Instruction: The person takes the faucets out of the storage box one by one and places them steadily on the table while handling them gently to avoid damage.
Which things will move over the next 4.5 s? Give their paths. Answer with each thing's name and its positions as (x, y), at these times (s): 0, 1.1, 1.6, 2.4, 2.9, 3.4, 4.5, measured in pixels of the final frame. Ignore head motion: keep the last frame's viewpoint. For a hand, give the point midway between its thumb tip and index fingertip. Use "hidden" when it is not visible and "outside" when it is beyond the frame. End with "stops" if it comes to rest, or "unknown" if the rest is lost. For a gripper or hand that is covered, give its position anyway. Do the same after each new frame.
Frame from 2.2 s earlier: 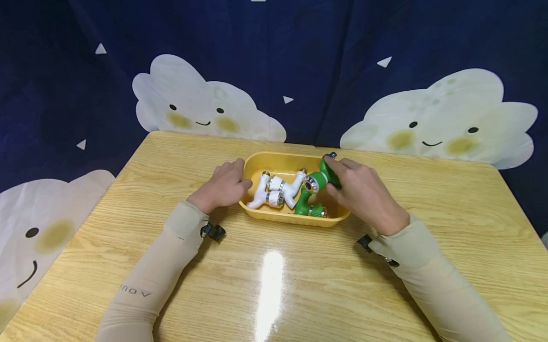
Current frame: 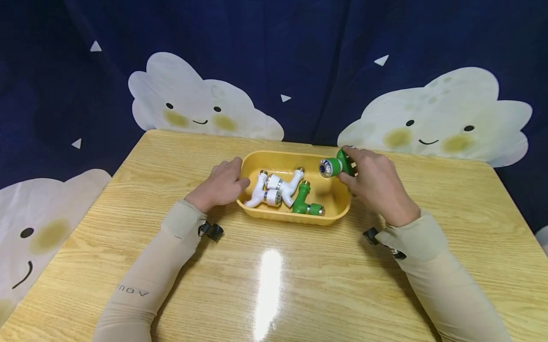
green faucet with chrome nozzle: (339, 165) (343, 163) (346, 163) (350, 162) (351, 161) (353, 160) (359, 161)
right hand: (344, 161) (350, 159) (351, 158) (353, 159) (355, 159) (358, 158) (360, 160)

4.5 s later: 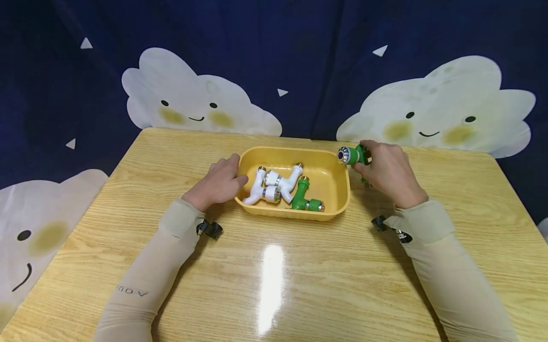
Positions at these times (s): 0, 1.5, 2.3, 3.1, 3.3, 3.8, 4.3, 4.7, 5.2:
green faucet with chrome nozzle: (358, 156) (364, 156) (365, 158) (364, 163) (363, 164) (363, 167) stops
right hand: (360, 154) (365, 156) (365, 163) (363, 170) (362, 171) (360, 173) stops

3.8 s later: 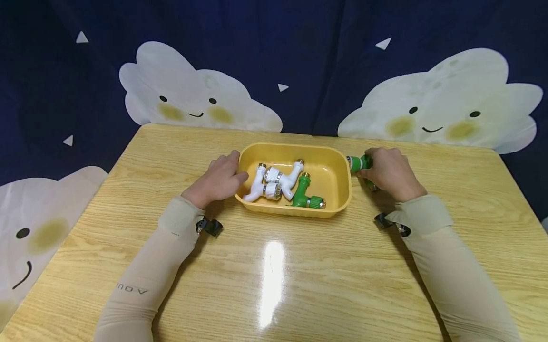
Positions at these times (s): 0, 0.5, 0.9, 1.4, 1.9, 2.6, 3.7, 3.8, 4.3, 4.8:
right hand: (362, 170) (362, 172) (362, 173) (363, 173) (363, 173) (364, 170) (367, 162) (367, 160) (363, 158) (358, 157)

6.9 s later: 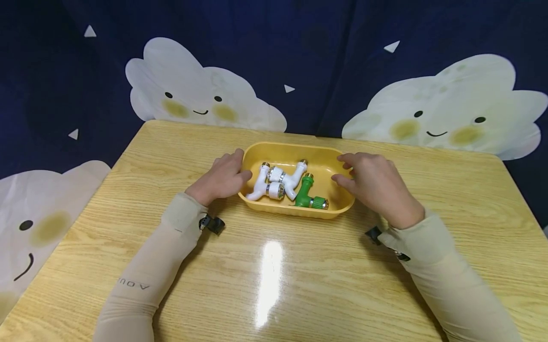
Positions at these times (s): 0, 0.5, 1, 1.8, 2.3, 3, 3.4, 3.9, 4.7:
right hand: (339, 169) (333, 174) (328, 179) (319, 185) (315, 190) (311, 194) (310, 196) stops

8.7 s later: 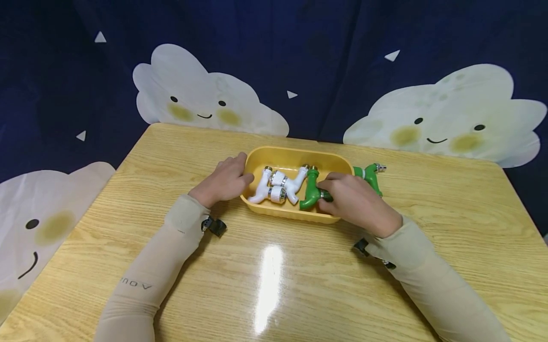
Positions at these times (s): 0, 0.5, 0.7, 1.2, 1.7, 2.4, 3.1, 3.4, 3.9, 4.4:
green faucet with curved spout: (312, 193) (313, 192) (314, 191) (316, 188) (320, 185) (324, 181) (329, 179) (331, 177) (336, 175) (340, 173)
right hand: (322, 197) (324, 196) (324, 194) (326, 190) (330, 187) (334, 184) (340, 181) (342, 180) (345, 177) (348, 174)

